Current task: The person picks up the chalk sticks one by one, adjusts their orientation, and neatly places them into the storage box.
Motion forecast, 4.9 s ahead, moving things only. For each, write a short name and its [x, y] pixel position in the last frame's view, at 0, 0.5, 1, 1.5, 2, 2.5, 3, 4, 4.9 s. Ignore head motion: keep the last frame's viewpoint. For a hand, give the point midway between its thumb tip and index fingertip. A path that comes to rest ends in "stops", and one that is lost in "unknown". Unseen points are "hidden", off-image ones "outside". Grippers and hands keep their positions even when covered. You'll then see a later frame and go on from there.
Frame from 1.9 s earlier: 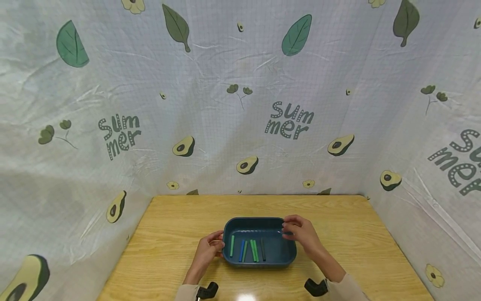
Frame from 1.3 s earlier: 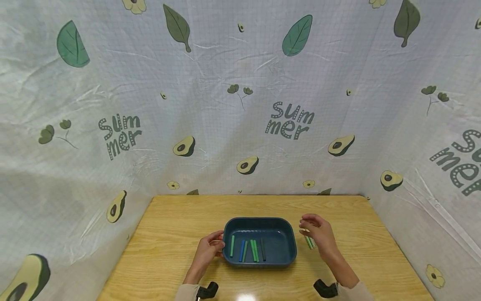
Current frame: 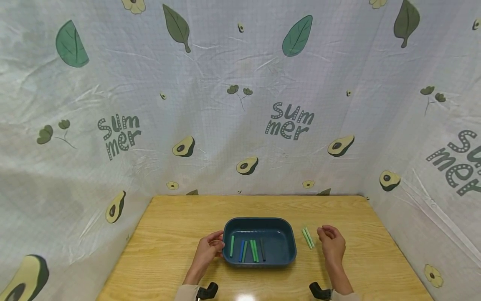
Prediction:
right hand: [317, 227] [315, 231] [313, 233] [311, 233] [310, 234] [307, 235] [305, 235] [310, 230] [312, 223]

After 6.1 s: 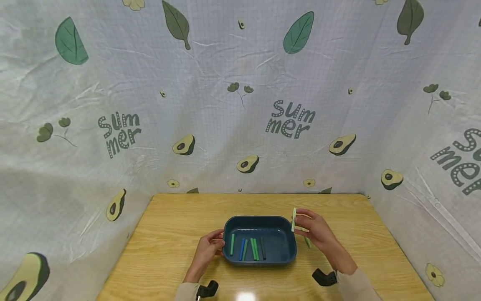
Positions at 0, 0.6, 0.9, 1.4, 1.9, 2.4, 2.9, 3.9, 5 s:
pale mint green chalk stick: [294, 220] [278, 228] [273, 234] [268, 242] [268, 244] stops
right hand: [292, 214] [276, 222] [270, 228] [265, 237] [265, 240] [263, 236] [271, 229] [298, 226] [313, 233]

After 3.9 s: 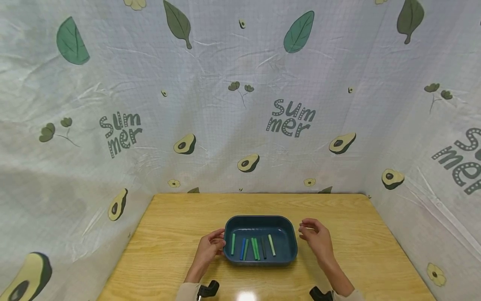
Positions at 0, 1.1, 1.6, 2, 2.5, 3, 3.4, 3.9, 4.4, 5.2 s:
light green chalk stick: [307, 237] [307, 237] [307, 237] [307, 237] [306, 237] [307, 236] [307, 235] [311, 229] [310, 228] [306, 220]
right hand: [298, 224] [313, 231] [313, 232] [310, 233] [307, 236] [307, 236] [308, 234] [311, 230] [311, 226] [304, 215]

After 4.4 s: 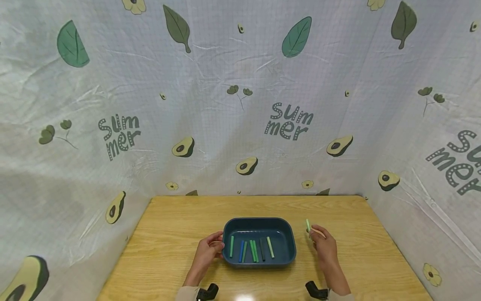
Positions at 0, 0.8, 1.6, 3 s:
light green chalk stick: [308, 230] [304, 222] [285, 219] [253, 242]
right hand: [309, 228] [301, 217] [283, 215] [250, 238]

